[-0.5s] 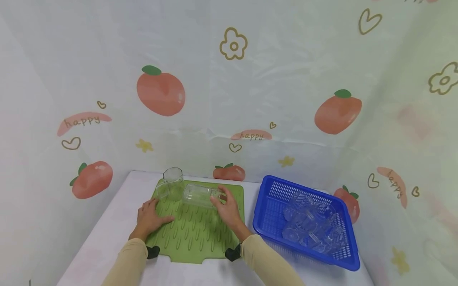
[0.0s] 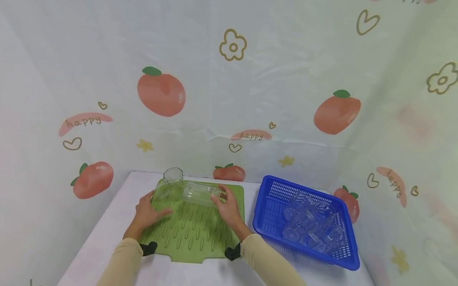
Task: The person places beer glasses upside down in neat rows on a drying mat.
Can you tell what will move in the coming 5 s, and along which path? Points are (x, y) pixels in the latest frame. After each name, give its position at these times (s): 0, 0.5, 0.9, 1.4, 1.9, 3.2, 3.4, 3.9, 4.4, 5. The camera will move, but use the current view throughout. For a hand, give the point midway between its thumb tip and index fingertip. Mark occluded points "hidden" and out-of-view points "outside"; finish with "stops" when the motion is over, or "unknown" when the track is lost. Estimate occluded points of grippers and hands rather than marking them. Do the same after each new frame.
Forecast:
clear glass beer mug: (202, 194) (201, 193) (198, 191) (195, 192) (194, 192) (191, 192) (191, 191) (193, 189) stops
left hand: (158, 201) (161, 188) (168, 180) (176, 177) (179, 177) (177, 178) (179, 177) (186, 175) (194, 180) (201, 186)
right hand: (212, 191) (211, 191) (206, 189) (206, 190) (205, 190) (201, 192) (202, 192) (206, 194) (206, 197) (215, 197)

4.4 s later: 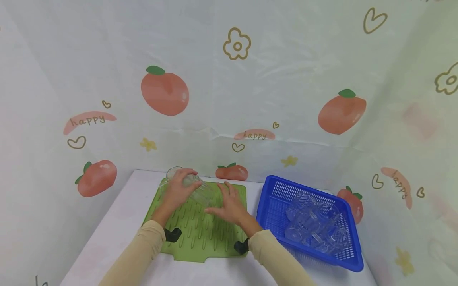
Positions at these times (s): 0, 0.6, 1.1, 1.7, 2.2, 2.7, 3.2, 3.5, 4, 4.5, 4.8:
clear glass beer mug: (198, 191) (199, 190) (201, 188) (202, 187) (203, 187) (204, 186) stops
left hand: (197, 180) (204, 185) (208, 186) (208, 183) (209, 181) (209, 181) (212, 182) (213, 182) (213, 179) (212, 177) (209, 176)
right hand: (209, 197) (218, 197) (225, 195) (240, 191) (249, 189) (261, 188) unknown

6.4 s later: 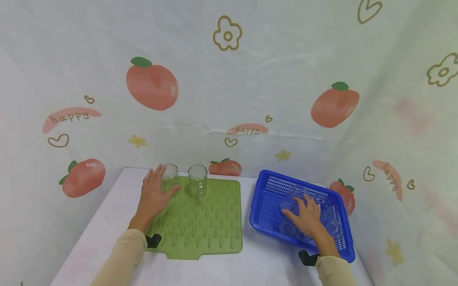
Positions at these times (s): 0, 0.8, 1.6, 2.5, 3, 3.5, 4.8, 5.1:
clear glass beer mug: (295, 221) (295, 221) (295, 221) (295, 219) (295, 219) (293, 217) (283, 204) (280, 198)
left hand: (168, 177) (150, 190) (154, 204) (157, 209) stops
right hand: (288, 206) (289, 209) (290, 212) (290, 215) (290, 215) (289, 214) (283, 198) (283, 192)

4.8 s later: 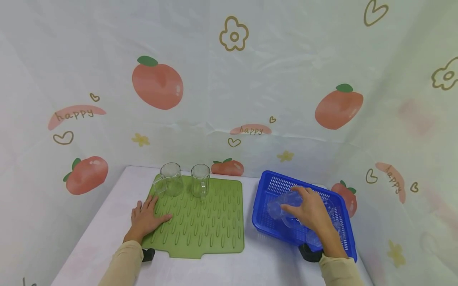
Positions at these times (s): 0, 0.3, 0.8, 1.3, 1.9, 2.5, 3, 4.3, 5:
clear glass beer mug: (286, 204) (283, 198) (276, 190) (266, 186) (254, 182) (241, 181) (232, 178) (222, 178) (220, 177)
right hand: (286, 198) (287, 193) (285, 186) (278, 183) (268, 180) (254, 178) (247, 175) (236, 175) (234, 175)

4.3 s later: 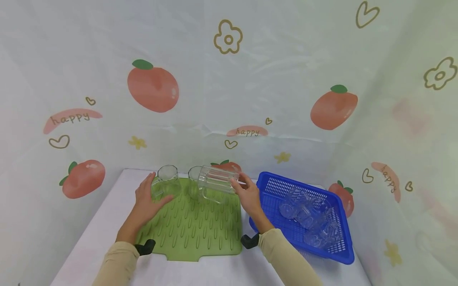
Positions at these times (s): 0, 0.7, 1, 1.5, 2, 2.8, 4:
left hand: (159, 184) (192, 169) (197, 167) (199, 168) (205, 171) (209, 172) (222, 174)
right hand: (233, 177) (231, 176) (229, 177) (227, 178) (227, 179) (234, 182) (241, 189)

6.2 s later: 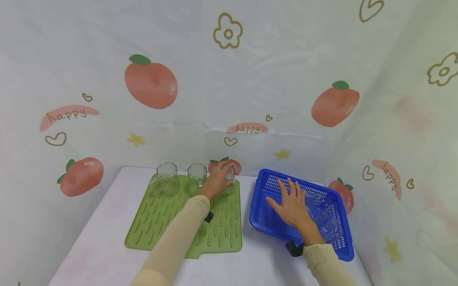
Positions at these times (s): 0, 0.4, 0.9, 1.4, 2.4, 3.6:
left hand: (233, 174) (232, 173) (231, 170) (230, 167) (209, 175) (163, 183)

